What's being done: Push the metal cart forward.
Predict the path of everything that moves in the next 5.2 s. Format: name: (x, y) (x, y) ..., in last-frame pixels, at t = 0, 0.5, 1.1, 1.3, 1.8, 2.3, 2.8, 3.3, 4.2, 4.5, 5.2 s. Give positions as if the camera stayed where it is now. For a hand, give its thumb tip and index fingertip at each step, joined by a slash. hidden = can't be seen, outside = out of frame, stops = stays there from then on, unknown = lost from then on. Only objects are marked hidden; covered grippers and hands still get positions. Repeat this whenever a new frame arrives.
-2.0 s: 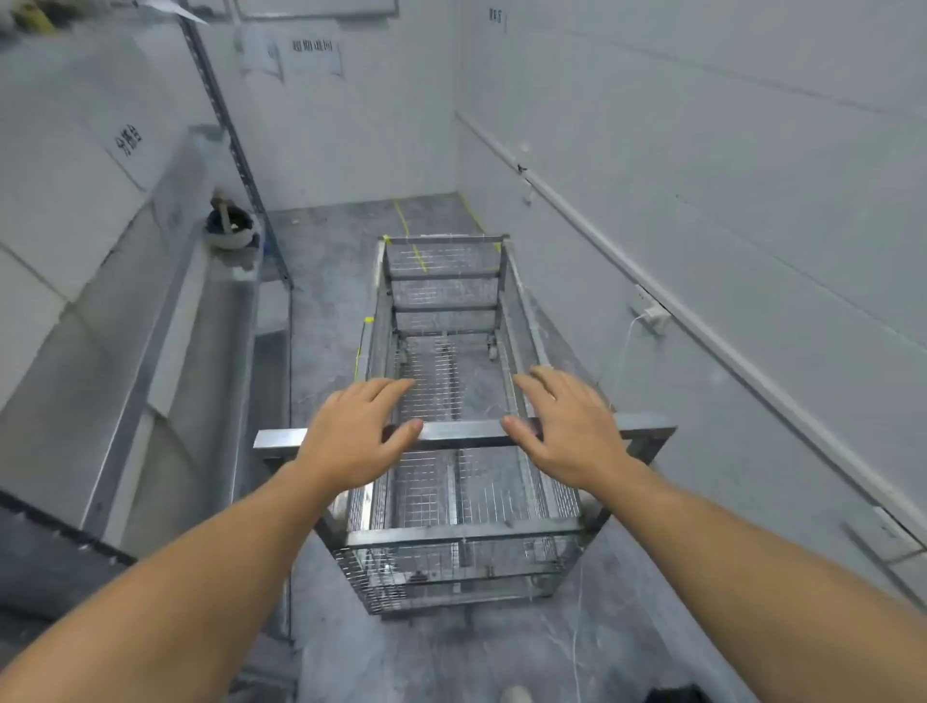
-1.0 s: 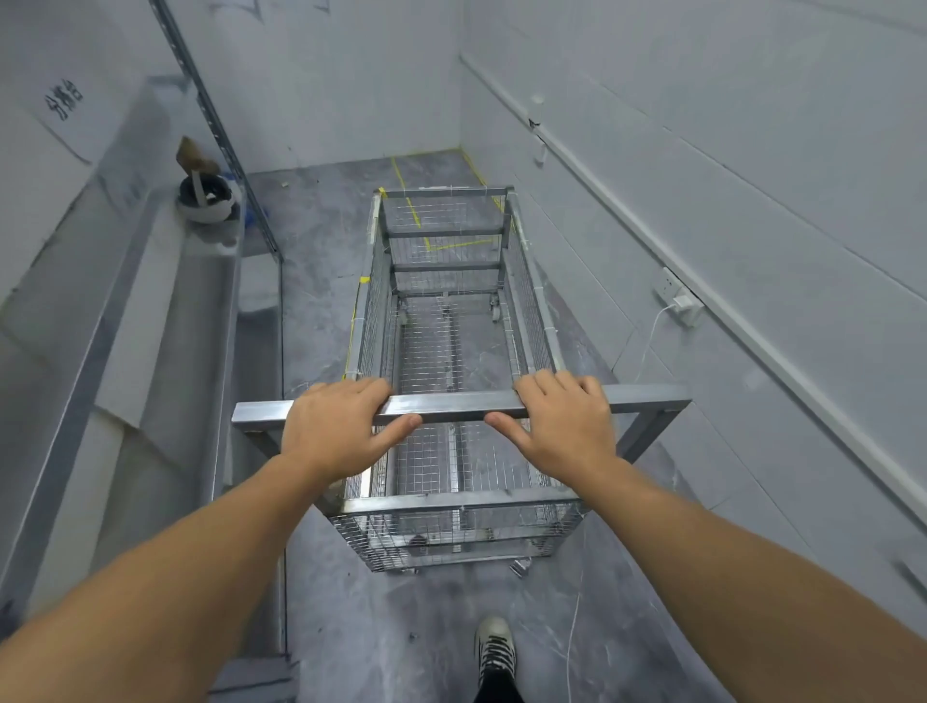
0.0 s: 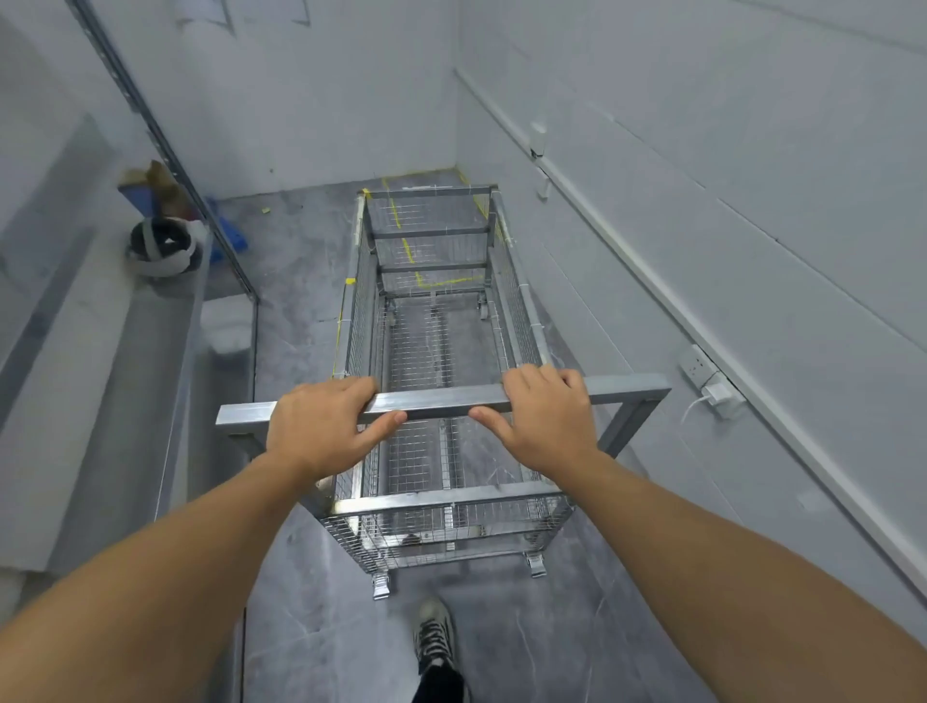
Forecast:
metal wire cage cart: (440, 365) (410, 248) (422, 167) (424, 148) (411, 106) (413, 77) (421, 59) (415, 50) stops
left hand: (402, 408)/(362, 411) (387, 276)/(356, 282) (392, 182)/(370, 191) (395, 162)/(373, 171) (396, 117)/(377, 123) (397, 86)/(381, 94) (405, 67)/(389, 73) (403, 55)/(389, 64) stops
right hand: (476, 404)/(514, 396) (443, 274)/(478, 282) (434, 184)/(460, 194) (436, 165)/(460, 174) (430, 116)/(452, 128) (428, 90)/(448, 97) (433, 73)/(449, 78) (429, 61)/(445, 68) stops

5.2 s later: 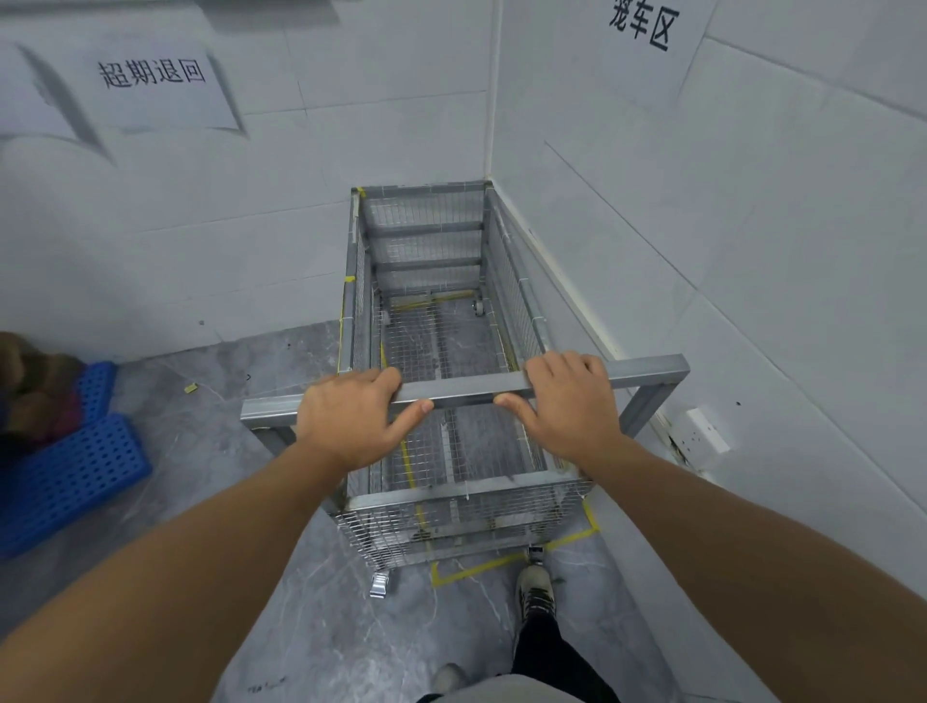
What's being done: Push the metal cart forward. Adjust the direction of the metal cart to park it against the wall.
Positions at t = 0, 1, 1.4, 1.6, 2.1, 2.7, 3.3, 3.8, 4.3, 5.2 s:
metal wire cage cart: (445, 368) (377, 377) (369, 374) (377, 371) (369, 366) (365, 371) (356, 368) (303, 357) (308, 353) (385, 344)
left hand: (427, 397)/(385, 402) (335, 410)/(317, 396) (341, 410)/(311, 402) (339, 411)/(309, 403) (342, 410)/(307, 406) (339, 410)/(303, 409) (327, 412)/(332, 392) (300, 414)/(336, 385) (299, 406)/(334, 393) (410, 398)/(430, 383)
right hand: (501, 389)/(536, 380) (380, 404)/(415, 392) (381, 403)/(416, 393) (380, 402)/(415, 392) (382, 401)/(416, 391) (381, 402)/(417, 392) (378, 402)/(413, 388) (372, 402)/(425, 380) (406, 376)/(474, 381) (503, 354)/(562, 364)

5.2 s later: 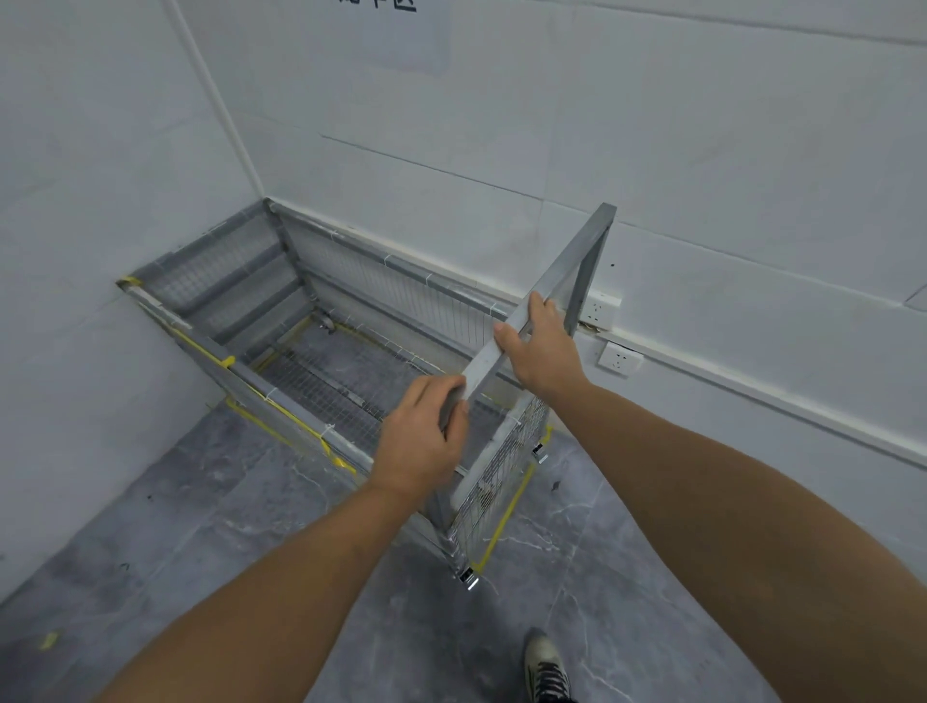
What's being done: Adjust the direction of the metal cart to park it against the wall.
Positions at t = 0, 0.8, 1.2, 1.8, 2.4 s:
metal wire cage cart: (384, 380) (429, 338) (460, 330) (494, 294) (517, 287)
left hand: (462, 400)/(462, 380) (486, 345)/(485, 331) (489, 354)/(479, 338) (525, 303)/(484, 314) (517, 309)/(490, 319)
right hand: (493, 318)/(527, 301) (509, 278)/(532, 255) (530, 267)/(534, 250) (543, 265)/(532, 256) (549, 257)/(532, 256)

